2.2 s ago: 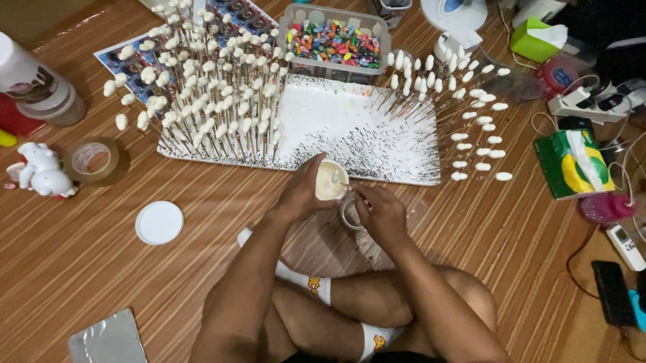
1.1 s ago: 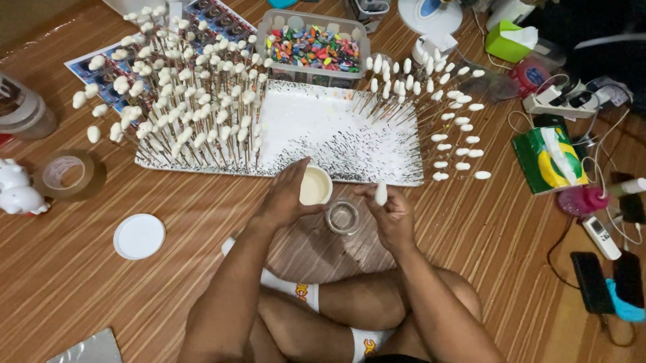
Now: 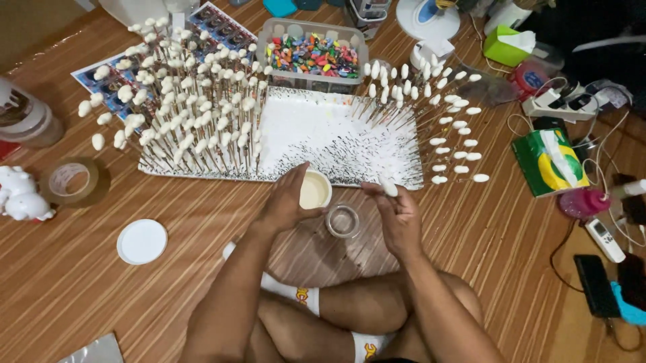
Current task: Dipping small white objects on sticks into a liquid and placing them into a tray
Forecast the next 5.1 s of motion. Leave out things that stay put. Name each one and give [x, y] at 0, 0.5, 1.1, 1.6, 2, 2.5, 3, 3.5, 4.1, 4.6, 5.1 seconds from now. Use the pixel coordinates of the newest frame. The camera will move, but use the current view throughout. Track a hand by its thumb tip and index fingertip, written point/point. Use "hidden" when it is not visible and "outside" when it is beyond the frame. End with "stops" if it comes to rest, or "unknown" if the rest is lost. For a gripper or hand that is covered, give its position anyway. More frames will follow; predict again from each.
white cup of cream-colored liquid: [314, 191] [316, 191] [317, 190] [318, 190] [318, 190] [318, 188] [319, 188] [320, 189] [318, 189] [294, 201] [294, 201]
stick with white oval tip: [390, 191] [395, 195] [351, 215] [350, 218] [351, 217] [364, 205] [359, 220] [360, 221] [368, 209] [400, 138] [402, 115]
left hand: [325, 216]/[307, 164] [326, 213]/[309, 162] [332, 210]/[312, 164] [333, 209]/[314, 163] [333, 210]/[314, 163] [333, 199]/[321, 163] [333, 197]/[321, 163] [333, 198]/[321, 166] [332, 192]/[322, 167] [335, 183]/[331, 168] [339, 176]/[341, 161]
right hand: [379, 196]/[379, 185] [385, 200]/[389, 190] [360, 218]/[360, 219] [356, 222]/[358, 223] [361, 223]/[362, 221] [375, 220]/[372, 213] [371, 230]/[368, 223] [371, 231]/[368, 223] [374, 225]/[369, 215] [392, 152]/[394, 147] [390, 128]/[393, 123]

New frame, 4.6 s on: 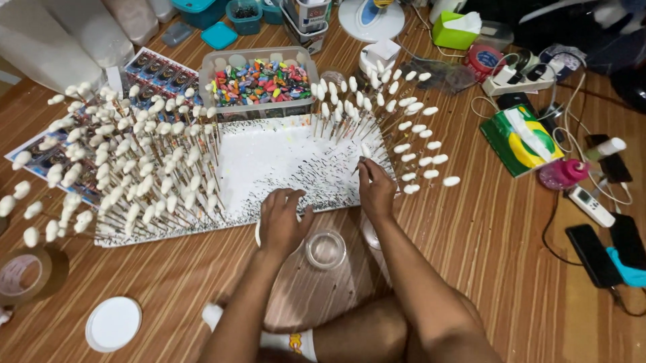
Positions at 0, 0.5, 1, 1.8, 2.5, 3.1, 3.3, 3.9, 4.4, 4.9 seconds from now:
stick with white oval tip: [363, 154] [363, 130] [359, 131] [357, 130] [348, 129] stops
left hand: [309, 210]/[303, 195] [312, 202]/[311, 186] [312, 202]/[312, 188] [310, 202]/[311, 188] [300, 208]/[297, 192] [239, 238]/[237, 224] [223, 241]/[218, 230] [195, 222]/[183, 208] [199, 215]/[197, 206] [196, 213]/[197, 205]
right hand: [362, 166]/[362, 161] [356, 140]/[357, 135] [354, 139]/[355, 135] [352, 139]/[353, 135] [346, 156]/[350, 149] [281, 206]/[276, 198] [278, 203]/[275, 194] [226, 207]/[220, 197] [215, 208]/[207, 198] [212, 204]/[206, 197]

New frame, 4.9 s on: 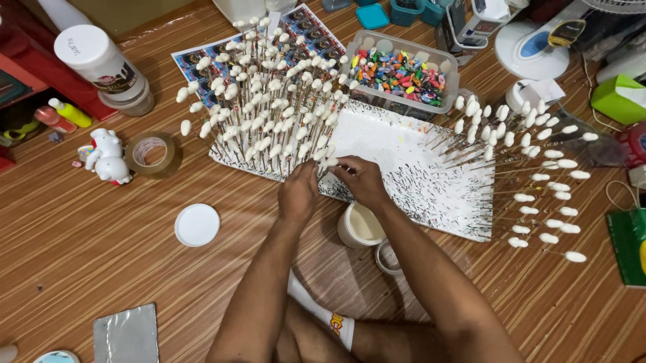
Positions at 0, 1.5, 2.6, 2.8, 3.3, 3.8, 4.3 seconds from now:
white cup of cream-colored liquid: [362, 224] [362, 224] [362, 224] [362, 224] [362, 224] [378, 227] [372, 221]
stick with white oval tip: [331, 164] [452, 192] [444, 192] [446, 192] [428, 223] [423, 232] [386, 228]
stick with white oval tip: [318, 159] [373, 152] [386, 148] [387, 150] [385, 155] stops
left hand: [313, 171]/[315, 165] [374, 162]/[376, 156] [384, 160]/[386, 152] [382, 164]/[385, 152] [413, 210]/[425, 196] [380, 229]/[381, 204] [382, 243]/[365, 195]
right hand: [333, 170]/[330, 162] [455, 196]/[456, 191] [440, 198]/[443, 189] [439, 199]/[441, 190] [420, 219]/[420, 211] [439, 235]/[433, 231] [394, 228]/[393, 234]

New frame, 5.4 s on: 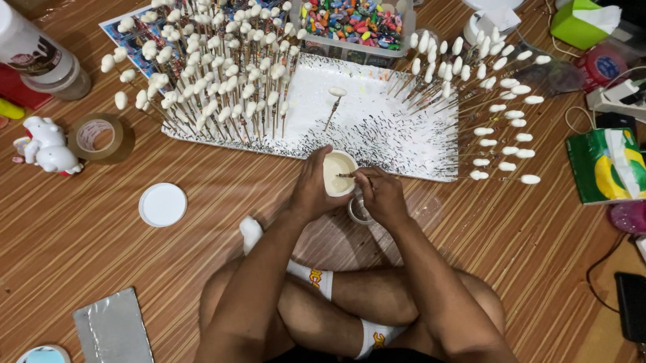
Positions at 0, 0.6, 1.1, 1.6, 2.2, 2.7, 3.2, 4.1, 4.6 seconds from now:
white cup of cream-colored liquid: [338, 173] [344, 171] [354, 174] stops
stick with white oval tip: [346, 175] [352, 169] [379, 185] [368, 187] [358, 175] stops
left hand: [350, 192]/[328, 148] [355, 197]/[341, 147] [362, 178]/[360, 174] [362, 187]/[360, 180] [356, 201]/[340, 144] [355, 200]/[341, 145] [356, 198]/[342, 144] stops
right hand: [359, 174]/[359, 186] [372, 169]/[367, 180] [398, 192]/[397, 178] [374, 198]/[371, 184] [374, 199]/[368, 184] [375, 198]/[370, 186] [373, 200]/[369, 186] [373, 197]/[367, 182] [379, 193]/[377, 183]

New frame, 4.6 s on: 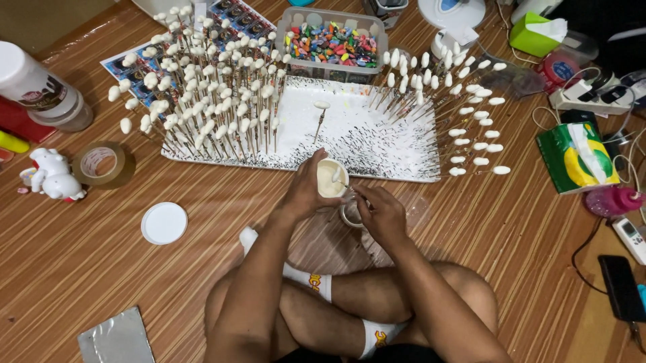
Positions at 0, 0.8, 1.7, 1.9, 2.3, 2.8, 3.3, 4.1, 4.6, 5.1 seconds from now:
stick with white oval tip: [342, 183] [372, 186] [361, 211] [359, 212] [358, 214] [359, 214] [368, 208] [376, 197] [370, 209] [377, 197]
left hand: [343, 205]/[321, 150] [344, 202]/[322, 150] [345, 199]/[331, 158] [346, 194]/[338, 161] [346, 190]/[341, 167] [346, 191]/[341, 168] [347, 189]/[342, 165] [348, 185]/[345, 163] stops
right hand: [358, 197]/[355, 188] [373, 194]/[374, 184] [376, 219]/[375, 215] [371, 221]/[370, 217] [370, 222]/[368, 218] [370, 220]/[368, 218] [381, 222]/[378, 213] [388, 213]/[385, 206] [384, 221]/[379, 213] [385, 214]/[383, 205]

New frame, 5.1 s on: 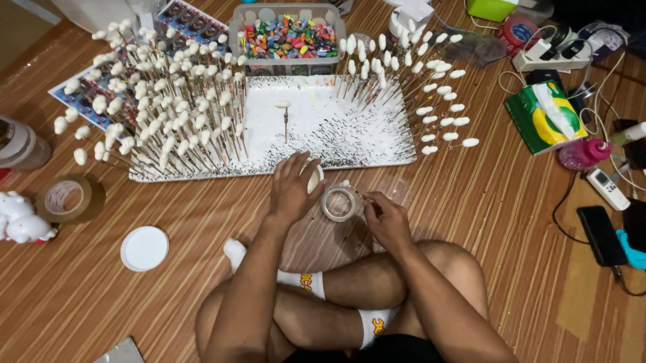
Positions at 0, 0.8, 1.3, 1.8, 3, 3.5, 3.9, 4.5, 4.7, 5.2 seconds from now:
white cup of cream-colored liquid: [313, 178] [313, 179] [313, 179] [290, 174] stops
stick with white oval tip: [355, 191] [352, 202] [376, 192] [386, 145] [394, 95] [391, 98] stops
left hand: [326, 181]/[319, 161] [325, 183]/[318, 162] [326, 182]/[319, 162] [331, 173]/[326, 153] [336, 159]/[332, 146] stops
right hand: [366, 206]/[362, 198] [366, 213]/[360, 205] [376, 193]/[374, 185] [383, 163]/[384, 155] [386, 103]/[388, 98] [383, 104]/[384, 100] [381, 107]/[382, 103] [380, 108]/[382, 103] [383, 108]/[386, 105] [381, 110]/[389, 104]

